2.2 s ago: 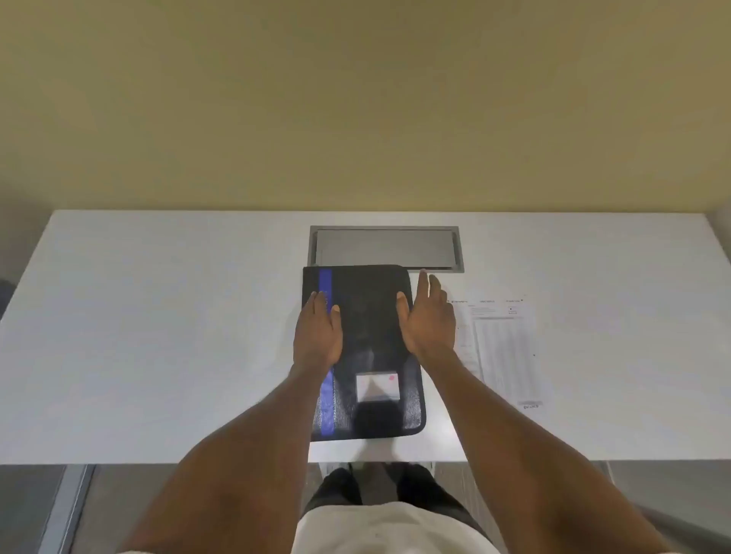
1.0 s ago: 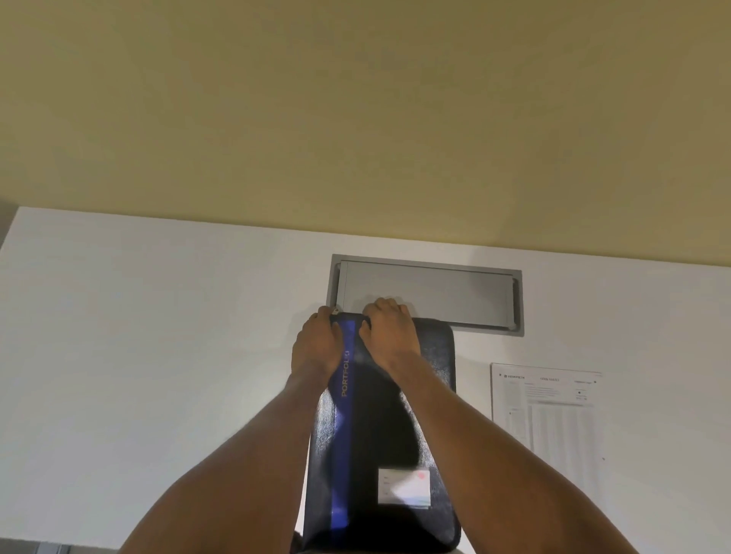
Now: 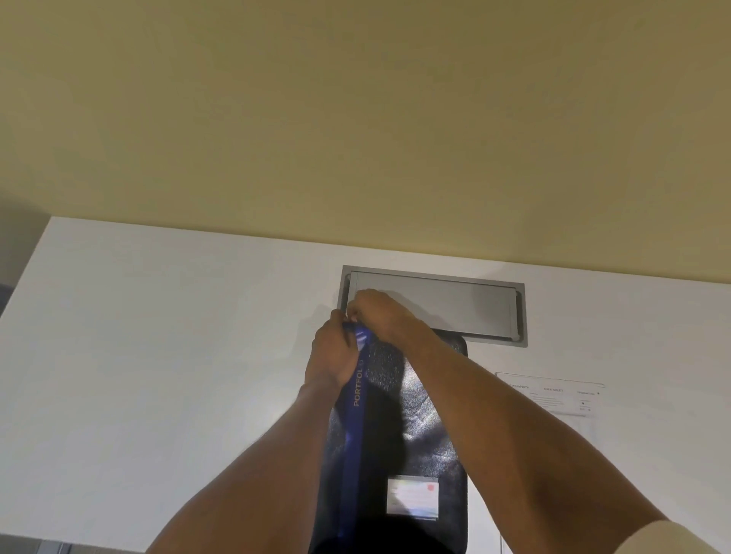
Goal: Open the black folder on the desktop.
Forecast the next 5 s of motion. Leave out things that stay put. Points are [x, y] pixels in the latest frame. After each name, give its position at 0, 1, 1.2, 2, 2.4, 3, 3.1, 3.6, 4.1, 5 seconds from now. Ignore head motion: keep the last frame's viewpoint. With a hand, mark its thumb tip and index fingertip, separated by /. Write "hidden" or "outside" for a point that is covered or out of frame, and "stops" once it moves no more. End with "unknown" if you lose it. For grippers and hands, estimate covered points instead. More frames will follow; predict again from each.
black zip portfolio folder with blue stripe: [396, 436] [391, 428] [389, 424] [390, 431] [391, 432] [390, 428] [389, 428] [391, 430] [391, 431] [392, 450]
left hand: [346, 327]/[350, 324] [359, 325]/[340, 323] [362, 322]/[341, 318] [361, 327]/[342, 322] [416, 441]/[408, 388] [419, 553]/[422, 473] outside/[421, 473] outside/[420, 475] outside/[423, 477] outside/[422, 495]
right hand: [366, 320]/[364, 329] [463, 331]/[456, 332] [482, 342]/[472, 342] [476, 432]/[470, 428] [477, 428]/[471, 433] [481, 434]/[472, 435] [482, 446]/[475, 448] outside/[466, 544] outside outside/[468, 537]

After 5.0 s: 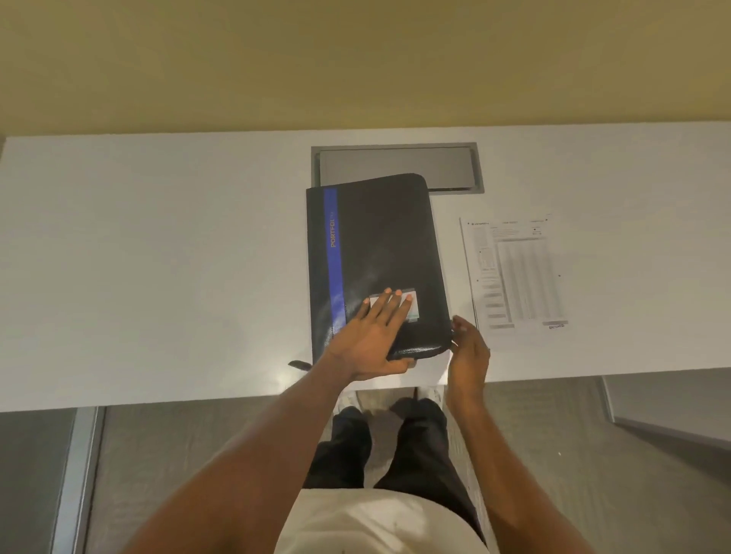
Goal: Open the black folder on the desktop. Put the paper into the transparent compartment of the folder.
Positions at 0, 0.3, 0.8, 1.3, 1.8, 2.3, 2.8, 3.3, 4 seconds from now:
black zip portfolio folder with blue stripe: [377, 272] [369, 265] [321, 276] [303, 281] stops
left hand: [413, 356]/[407, 298] [413, 301]/[398, 261] [254, 227]/[249, 189] [184, 282]/[165, 258] [208, 320]/[199, 303] [277, 273]/[254, 266] [438, 257]/[414, 243] [504, 271]/[472, 255] [499, 262]/[471, 264]
right hand: [461, 329]/[449, 322] [429, 294]/[429, 282] [336, 292]/[340, 267] [384, 322]/[388, 285] [385, 321]/[389, 284] [409, 294]/[414, 258] [519, 260]/[531, 232] [561, 279]/[572, 257] [553, 282]/[566, 263]

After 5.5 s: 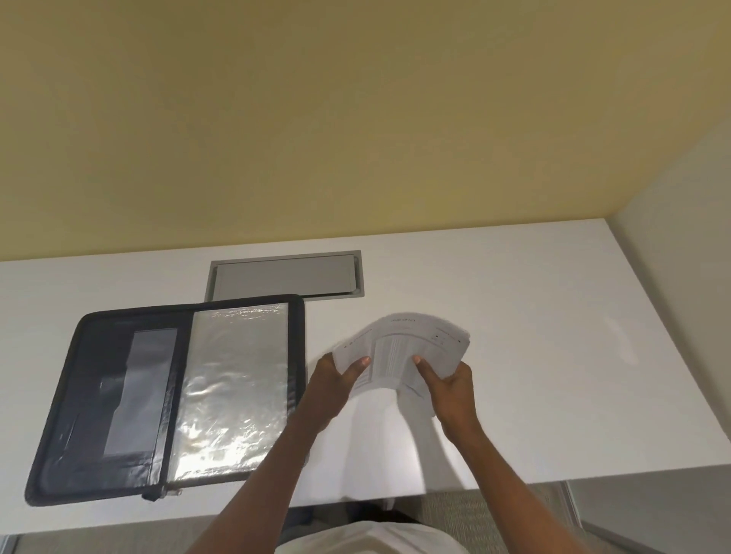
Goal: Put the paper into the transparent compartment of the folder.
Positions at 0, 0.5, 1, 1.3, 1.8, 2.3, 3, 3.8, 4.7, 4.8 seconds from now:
stack of printed white paper sheets: [400, 354] [400, 363] [383, 358] [322, 360] [240, 343] [263, 319] [278, 298] [285, 278] [205, 239] [198, 239]
left hand: [367, 358]/[366, 344] [374, 367]/[369, 350] [357, 368]/[351, 350] [289, 364]/[298, 348] [207, 347]/[218, 333] [197, 315]/[203, 307] [201, 319]/[204, 317] [214, 312]/[217, 313] [216, 325]/[223, 317] [216, 324]/[223, 315]
right hand: [418, 356]/[418, 351] [415, 371]/[420, 361] [404, 364]/[405, 353] [339, 359]/[341, 345] [260, 334]/[264, 320] [276, 313]/[279, 306] [291, 294]/[292, 289] [295, 278]/[298, 275] [228, 230]/[224, 236] [225, 231]/[217, 236]

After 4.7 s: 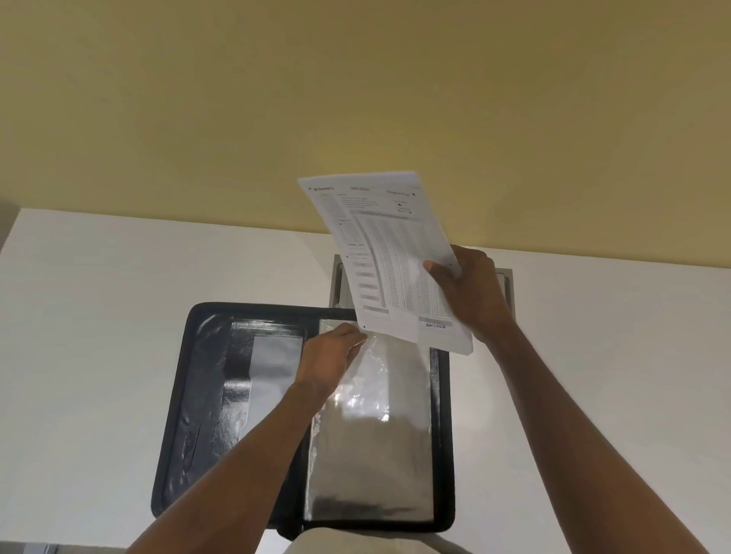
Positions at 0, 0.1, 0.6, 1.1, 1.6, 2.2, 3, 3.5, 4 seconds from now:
stack of printed white paper sheets: [391, 263] [386, 263] [365, 266] [360, 269] [355, 269] [357, 274] [366, 284] [370, 293] [369, 317]
left hand: [356, 346]/[365, 339] [357, 346]/[366, 337] [362, 344]/[366, 339] [399, 361]/[393, 361] [417, 343]/[414, 351] [420, 364]/[421, 368] [410, 364]/[418, 355] [410, 360]/[420, 351] [415, 359]/[422, 354]
right hand: [427, 259]/[423, 266] [422, 258]/[424, 272] [395, 265]/[393, 253] [387, 268]/[386, 255] [380, 265]/[376, 250] [381, 271]/[380, 257] [386, 281]/[390, 270] [390, 292]/[393, 287] [394, 325]/[392, 314]

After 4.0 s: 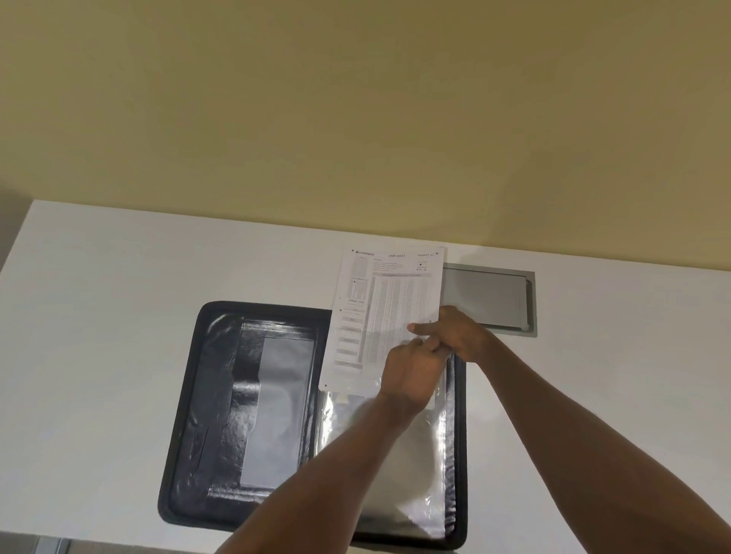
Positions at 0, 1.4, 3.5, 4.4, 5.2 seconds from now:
stack of printed white paper sheets: [383, 321] [380, 347] [382, 428] stops
left hand: [430, 367]/[438, 361] [442, 342]/[442, 340] [439, 350]/[441, 356] [455, 355]/[456, 353] [363, 351]/[371, 335]
right hand: [408, 330]/[407, 318] [432, 292]/[433, 283] [397, 320]/[415, 333] [415, 330]/[427, 338] [409, 385]/[411, 359]

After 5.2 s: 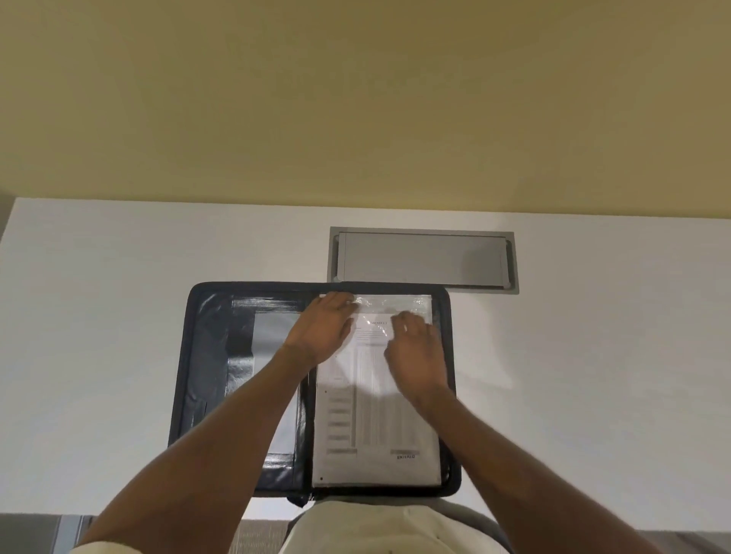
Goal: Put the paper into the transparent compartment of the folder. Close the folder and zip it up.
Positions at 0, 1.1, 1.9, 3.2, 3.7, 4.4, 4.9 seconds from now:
black zip portfolio folder with blue stripe: [313, 386] [311, 378] [310, 423] [388, 385] [390, 383] stops
left hand: [350, 317]/[357, 302] [190, 389]/[174, 378] [156, 385]/[171, 379] [373, 425]/[362, 383] [360, 443]/[353, 400] [313, 513]/[314, 496] [314, 512]/[319, 511]
right hand: [396, 345]/[397, 322] [420, 454]/[439, 416] [301, 440]/[332, 388] [439, 428]/[455, 388] [429, 434]/[443, 394] [336, 526]/[338, 508] [321, 524]/[328, 530]

